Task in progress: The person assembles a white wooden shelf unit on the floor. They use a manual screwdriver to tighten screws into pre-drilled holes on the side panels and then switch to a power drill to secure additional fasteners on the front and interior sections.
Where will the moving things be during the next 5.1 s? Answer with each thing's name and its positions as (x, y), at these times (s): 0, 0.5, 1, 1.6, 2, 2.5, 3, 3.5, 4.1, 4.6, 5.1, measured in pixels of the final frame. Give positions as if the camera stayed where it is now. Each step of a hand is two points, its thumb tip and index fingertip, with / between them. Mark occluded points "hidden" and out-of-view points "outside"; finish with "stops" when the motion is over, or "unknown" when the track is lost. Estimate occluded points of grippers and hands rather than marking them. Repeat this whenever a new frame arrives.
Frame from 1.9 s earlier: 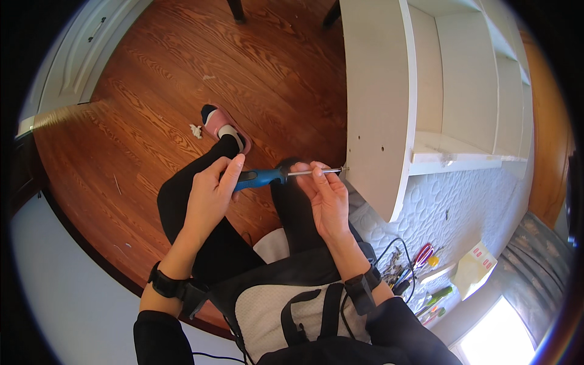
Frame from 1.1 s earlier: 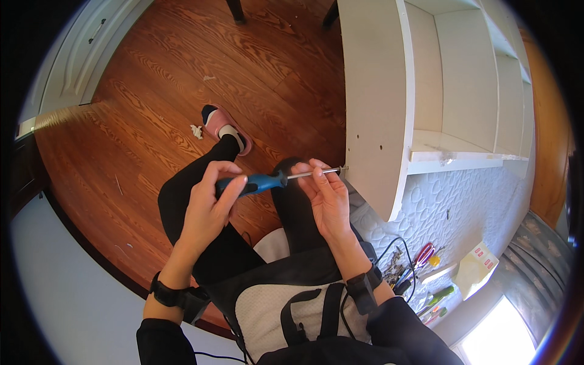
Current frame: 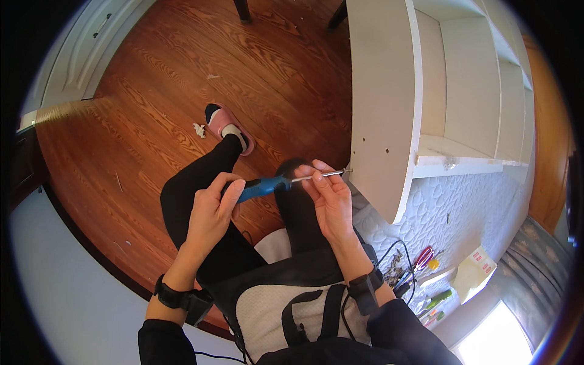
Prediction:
blue and black screwdriver: (276, 184) (276, 184) (275, 183) (277, 183) (277, 182) (276, 178) (276, 173) (252, 174) (250, 157) (253, 157) (256, 156)
left hand: (248, 190)/(242, 179) (246, 183)/(244, 175) (250, 181)/(244, 172) (250, 188)/(240, 169) (247, 172)/(242, 170) (255, 165)/(246, 167) (247, 170)/(245, 169) (212, 165)/(222, 180) (209, 153)/(221, 163) (214, 152)/(224, 163) (216, 149)/(227, 160)
right hand: (320, 173)/(315, 162) (324, 170)/(316, 164) (321, 172)/(314, 162) (321, 170)/(312, 168) (321, 169)/(308, 168) (318, 175)/(311, 165) (328, 169)/(317, 162) (355, 170)/(343, 159) (347, 155)/(338, 159) (351, 170)/(346, 162) (350, 161)/(340, 154)

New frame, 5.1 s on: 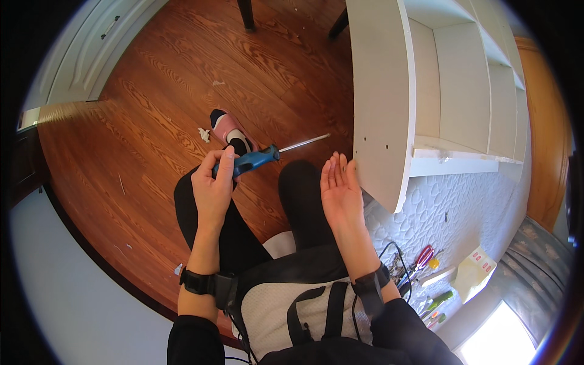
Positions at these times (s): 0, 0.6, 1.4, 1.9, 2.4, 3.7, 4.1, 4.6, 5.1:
blue and black screwdriver: (266, 155) (267, 156) (265, 154) (194, 176) (202, 176) (442, 203) (433, 194) (441, 194) (443, 191)
metal screw: (352, 168) (352, 169) (392, 238) hidden hidden hidden hidden hidden hidden
left hand: (228, 147)/(238, 158) (232, 148)/(238, 160) (231, 146)/(239, 156) (185, 191)/(209, 186) (198, 192)/(212, 187) (441, 228)/(431, 224) (447, 144)/(443, 130) (431, 142)/(418, 131) (434, 142)/(419, 131)
right hand: (352, 161)/(342, 155) (349, 158)/(335, 155) (394, 246)/(396, 245) (380, 166)/(363, 159) (367, 146)/(351, 142) (443, 203)/(431, 198) (432, 200)/(430, 191) (437, 200)/(442, 193) (439, 195)/(444, 190)

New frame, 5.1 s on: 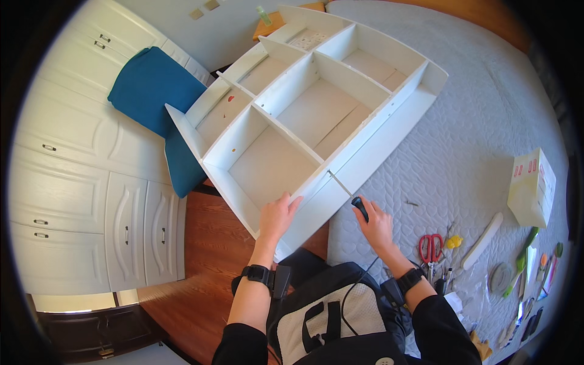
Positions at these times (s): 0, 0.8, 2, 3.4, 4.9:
right hand: (356, 211)/(361, 201) (359, 202)/(345, 214) (359, 203)/(358, 199) (371, 204)/(353, 213) (370, 212)/(359, 214)

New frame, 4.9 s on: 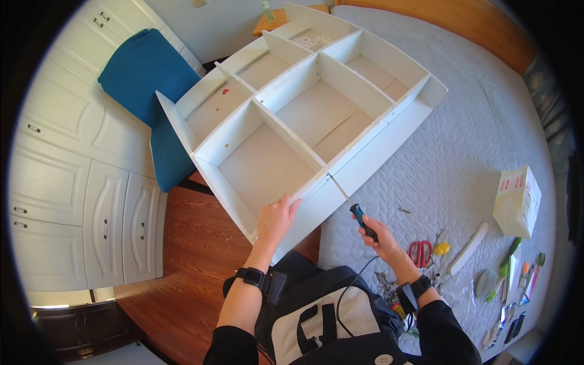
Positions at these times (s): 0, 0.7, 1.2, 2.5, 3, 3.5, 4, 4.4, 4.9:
blue and black screwdriver: (358, 212) (347, 219) (363, 206) (357, 210) (358, 207) (361, 199) (356, 211) stops
right hand: (366, 217)/(354, 218) (346, 228)/(344, 223) (373, 201)/(356, 212) (362, 203)/(343, 209) (361, 201)/(352, 202) (358, 205)/(353, 204) stops

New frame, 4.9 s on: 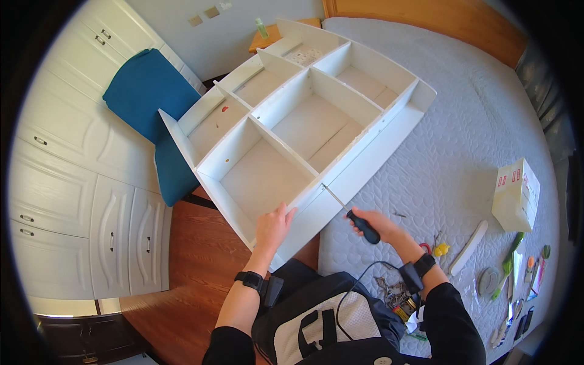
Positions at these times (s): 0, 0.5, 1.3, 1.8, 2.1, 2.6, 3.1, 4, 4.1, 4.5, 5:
blue and black screwdriver: (354, 217) (360, 205) (353, 218) (360, 208) (351, 222) (353, 219) (350, 223) (355, 219) (362, 205) (353, 221) (354, 220)

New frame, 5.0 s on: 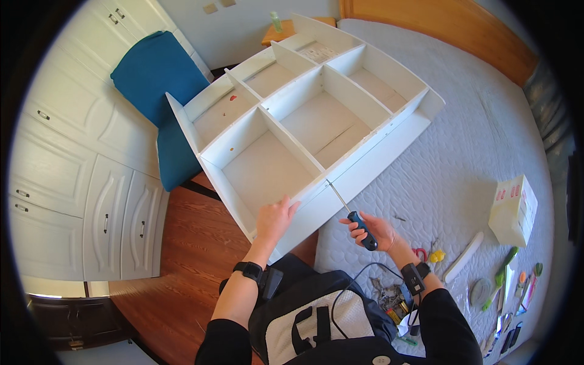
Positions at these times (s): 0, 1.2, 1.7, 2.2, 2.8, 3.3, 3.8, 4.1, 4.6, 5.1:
blue and black screwdriver: (355, 219) (353, 212) (311, 250) (327, 255) (296, 268) (295, 261) (296, 262) (301, 262) (302, 265) (314, 260)
metal screw: (328, 181) (328, 176) (283, 221) stops
left hand: (298, 203)/(285, 208) (288, 205)/(285, 196) (238, 237)/(234, 228) (242, 240)/(236, 233) (302, 274)/(293, 268) (300, 267)/(297, 266) (300, 268)/(300, 266) (304, 266)/(305, 264) (291, 260)/(306, 268) (328, 270)/(320, 272)
right hand: (357, 213)/(346, 217) (345, 217)/(349, 216) (305, 256)/(307, 252) (321, 255)/(319, 259) (299, 224)/(292, 229) (291, 219)/(283, 223) (290, 224)/(284, 222) (289, 222)/(285, 222) (287, 231)/(282, 232) (293, 229)/(288, 228)

